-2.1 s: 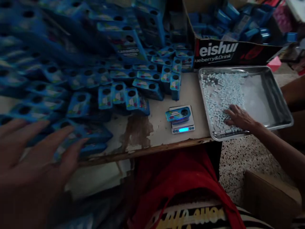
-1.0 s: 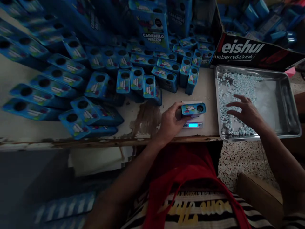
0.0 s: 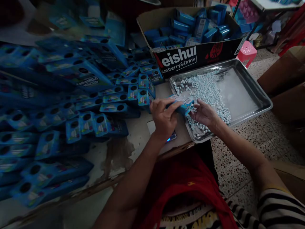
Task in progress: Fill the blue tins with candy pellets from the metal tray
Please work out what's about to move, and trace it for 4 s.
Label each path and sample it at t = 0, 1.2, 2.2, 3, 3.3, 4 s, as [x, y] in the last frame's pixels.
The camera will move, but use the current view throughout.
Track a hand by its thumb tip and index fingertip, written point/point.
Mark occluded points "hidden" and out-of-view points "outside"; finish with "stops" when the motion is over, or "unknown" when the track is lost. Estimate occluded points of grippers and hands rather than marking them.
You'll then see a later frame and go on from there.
blue candy tin: [182, 105] [158, 124] [157, 124] [167, 118] [168, 121] outside
left hand: [175, 108]/[179, 104] [104, 168]/[98, 163] [155, 133]/[138, 124] [162, 123]/[162, 115] [165, 126]/[162, 118] outside
right hand: [196, 99]/[191, 102] [186, 112]/[186, 108] [177, 108]/[178, 102] [172, 114]/[173, 113] [175, 112]/[173, 114] unknown

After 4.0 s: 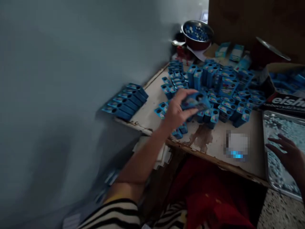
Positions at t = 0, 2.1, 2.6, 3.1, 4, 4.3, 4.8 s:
blue candy tin: [174, 129] [174, 129] [185, 120] [190, 123] stops
blue candy tin: [162, 116] [162, 116] [167, 117] [171, 116] stops

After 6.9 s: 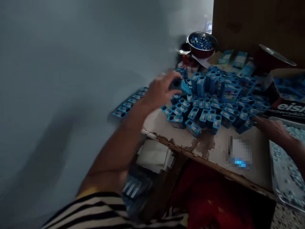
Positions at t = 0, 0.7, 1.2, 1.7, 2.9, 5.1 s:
blue candy tin: [247, 124] [245, 136] [244, 148] [245, 148] [245, 148] hidden

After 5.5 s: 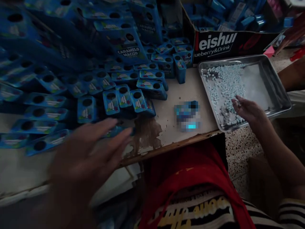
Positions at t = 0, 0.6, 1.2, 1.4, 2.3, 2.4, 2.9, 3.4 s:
blue candy tin: [186, 109] [186, 109] [186, 109] [186, 109] [187, 110] [191, 110] [197, 102] [201, 100]
left hand: [140, 140]/[142, 129] [166, 128]/[159, 113] [177, 124]/[170, 109] [172, 122]/[166, 109] [188, 118]/[182, 98] [191, 117]/[188, 98] [193, 108]/[201, 102] [194, 108]/[202, 101]
right hand: [235, 100]/[239, 97] [208, 93]/[210, 96] [190, 110]/[186, 108] [199, 96]/[200, 96] [220, 87]/[223, 90] [215, 78]/[219, 82] [215, 86]/[212, 91] [212, 105]/[210, 99]

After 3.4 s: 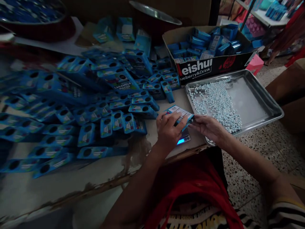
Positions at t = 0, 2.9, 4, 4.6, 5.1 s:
left hand: [180, 124]/[187, 117] [128, 155]/[133, 146] [168, 135]/[158, 123] [160, 140]/[154, 127] [159, 130]/[151, 119]
right hand: [194, 120]/[192, 115] [215, 109]/[219, 109] [180, 119]/[182, 120] [179, 116]/[183, 113] [209, 109]/[212, 109]

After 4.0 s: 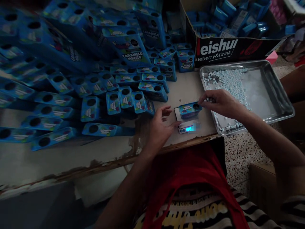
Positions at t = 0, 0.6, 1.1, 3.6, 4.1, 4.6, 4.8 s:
left hand: [180, 121]/[170, 107] [174, 125]/[168, 110] [177, 114]/[169, 101] unknown
right hand: [199, 105]/[200, 106] [198, 101]/[202, 100] [226, 99]/[227, 100] [218, 105]/[221, 97] [217, 94]/[220, 90] [228, 101]/[230, 102] [221, 105]/[226, 105]

